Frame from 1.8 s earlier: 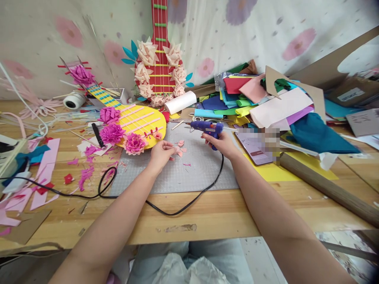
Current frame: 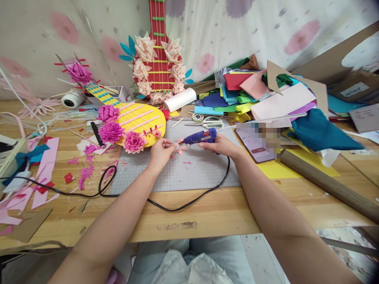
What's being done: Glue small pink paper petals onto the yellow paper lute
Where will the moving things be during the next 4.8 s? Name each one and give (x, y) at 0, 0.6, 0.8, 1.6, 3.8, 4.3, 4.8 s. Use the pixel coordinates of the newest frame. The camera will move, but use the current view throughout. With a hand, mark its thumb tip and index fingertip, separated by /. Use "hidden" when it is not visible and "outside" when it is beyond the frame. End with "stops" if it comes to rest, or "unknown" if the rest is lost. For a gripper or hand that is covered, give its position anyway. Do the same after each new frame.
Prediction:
blue hot glue gun: (203, 137) (203, 138) (203, 138) (207, 129) stops
small pink paper petal: (177, 144) (177, 145) (176, 146) (174, 145) (161, 139) stops
left hand: (179, 145)/(172, 144) (179, 144)/(172, 143) (177, 144)/(171, 143) (177, 144)/(170, 143) (158, 141)/(156, 115) (157, 138)/(156, 113) (157, 137)/(158, 112)
right hand: (197, 144)/(199, 145) (197, 147)/(201, 147) (197, 148)/(201, 147) (202, 135)/(211, 131) (157, 141)/(163, 135) (162, 138)/(169, 132) (163, 137)/(169, 130)

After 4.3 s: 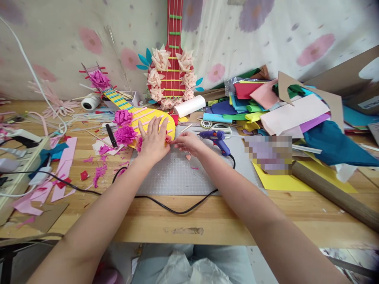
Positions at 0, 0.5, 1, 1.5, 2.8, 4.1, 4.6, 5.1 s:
left hand: (167, 142)/(167, 119) (167, 141)/(170, 118) (168, 139)/(175, 119) (164, 137)/(169, 116) (168, 137)/(177, 122) (188, 153)/(192, 150) (184, 150)/(187, 150) (185, 153)/(186, 149)
right hand: (172, 142)/(179, 137) (173, 142)/(179, 135) (173, 140)/(179, 134) (175, 139)/(182, 134) (196, 147)/(204, 157) (206, 156)/(214, 158) (225, 148)/(235, 152) (209, 144)/(214, 141)

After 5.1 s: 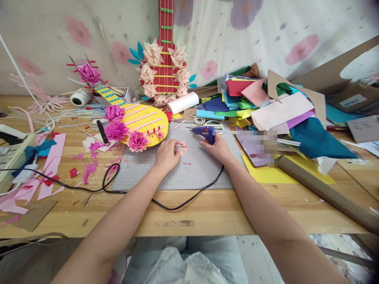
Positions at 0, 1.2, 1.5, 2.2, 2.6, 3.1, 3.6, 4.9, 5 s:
blue hot glue gun: (206, 133) (199, 130) (200, 130) (209, 137) (203, 139) (203, 140) (203, 140) (207, 131) (207, 132)
small pink paper petal: (178, 148) (183, 146) (185, 145) (179, 147) (178, 145) (178, 146) (178, 146) (159, 133) (152, 130)
left hand: (178, 149)/(179, 145) (188, 147)/(179, 137) (190, 147)/(184, 143) (178, 145)/(173, 145) (179, 145)/(173, 144) (179, 144)/(173, 144) (178, 146)/(174, 145) (162, 133)/(153, 130) (155, 131)/(145, 125)
right hand: (201, 140)/(206, 137) (186, 145)/(194, 137) (187, 144)/(194, 138) (204, 144)/(209, 150) (197, 147)/(205, 151) (197, 146)/(206, 151) (197, 146)/(205, 150) (206, 152)/(216, 150) (197, 150)/(206, 149)

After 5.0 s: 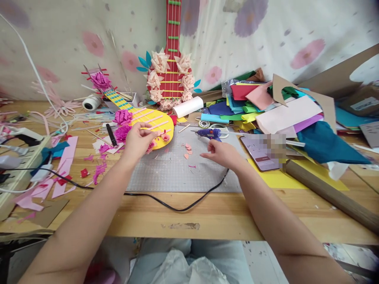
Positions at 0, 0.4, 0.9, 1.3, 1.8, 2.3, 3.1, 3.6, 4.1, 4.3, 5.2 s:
small pink paper petal: (159, 133) (162, 137) (163, 139) (170, 148) (166, 148) (167, 145) (168, 140) (170, 140) (169, 140) hidden hidden
left hand: (161, 134)/(152, 128) (164, 137)/(155, 128) (161, 137)/(156, 126) (166, 142)/(171, 123) (166, 135)/(173, 122) (164, 136)/(171, 122) (167, 140)/(170, 121) (165, 138)/(172, 121) (167, 140)/(172, 122) (166, 137)/(172, 122) (183, 153)/(189, 148)
right hand: (202, 153)/(211, 152) (166, 144)/(170, 143) (164, 138)/(168, 139) (168, 148)/(179, 143) (162, 145)/(174, 139) (161, 144)/(173, 137) (165, 136)/(175, 136) (172, 143)/(173, 137) (172, 144)/(170, 136) (176, 144)/(173, 135) (200, 150)/(204, 149)

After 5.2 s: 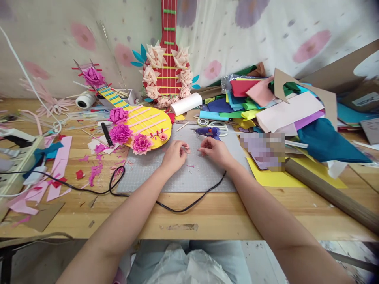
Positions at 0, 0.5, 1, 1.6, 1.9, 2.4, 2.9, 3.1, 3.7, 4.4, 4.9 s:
blue hot glue gun: (210, 133) (210, 133) (210, 133) (212, 133) (216, 131) (217, 130) (204, 130) (203, 129) (192, 137) (209, 140) (207, 142)
left hand: (182, 153)/(187, 147) (176, 157)/(178, 149) (180, 150)/(184, 144) (181, 153)/(184, 147) (182, 153)/(181, 152) (183, 146)/(180, 146) (189, 142)/(185, 144) (188, 140)/(187, 143) (188, 143)/(189, 147) (183, 147)/(177, 144) (182, 147)/(176, 144)
right hand: (199, 149)/(202, 148) (200, 146)/(199, 147) (213, 148)/(218, 151) (208, 139)/(212, 138) (212, 137)/(216, 140) (212, 136)/(216, 139) (191, 144)/(198, 137) (190, 145)/(198, 137) (190, 149)/(190, 145) (203, 145)/(208, 150) (201, 149)/(205, 150)

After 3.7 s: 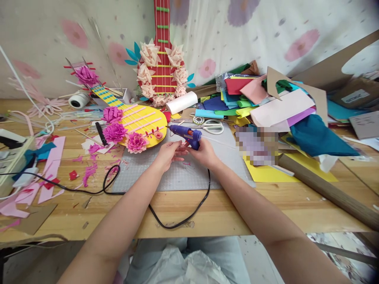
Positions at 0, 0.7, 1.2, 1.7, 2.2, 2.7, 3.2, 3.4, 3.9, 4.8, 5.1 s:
blue hot glue gun: (187, 134) (204, 136) (202, 139) (202, 139) (202, 140) (210, 130) (205, 131) stops
small pink paper petal: (182, 143) (177, 145) (177, 146) (177, 147) (178, 147) (180, 145) (180, 143) (177, 140) (175, 139) (167, 140) (165, 139)
left hand: (184, 141)/(185, 145) (178, 145)/(172, 142) (178, 145)/(171, 142) (178, 145)/(172, 143) (179, 147)/(173, 144) (182, 145)/(179, 144) (178, 142)/(176, 141) (176, 141)/(176, 139) (174, 138)/(173, 136) (160, 133)/(160, 113) (159, 132)/(157, 113)
right hand: (186, 147)/(185, 143) (198, 142)/(203, 147) (196, 146)/(200, 148) (196, 146)/(200, 147) (196, 146)/(201, 149) (202, 134)/(206, 137) (207, 138)/(216, 136) (198, 145)/(205, 146) (173, 137)/(175, 139) (165, 140)/(172, 135) (163, 140)/(170, 134)

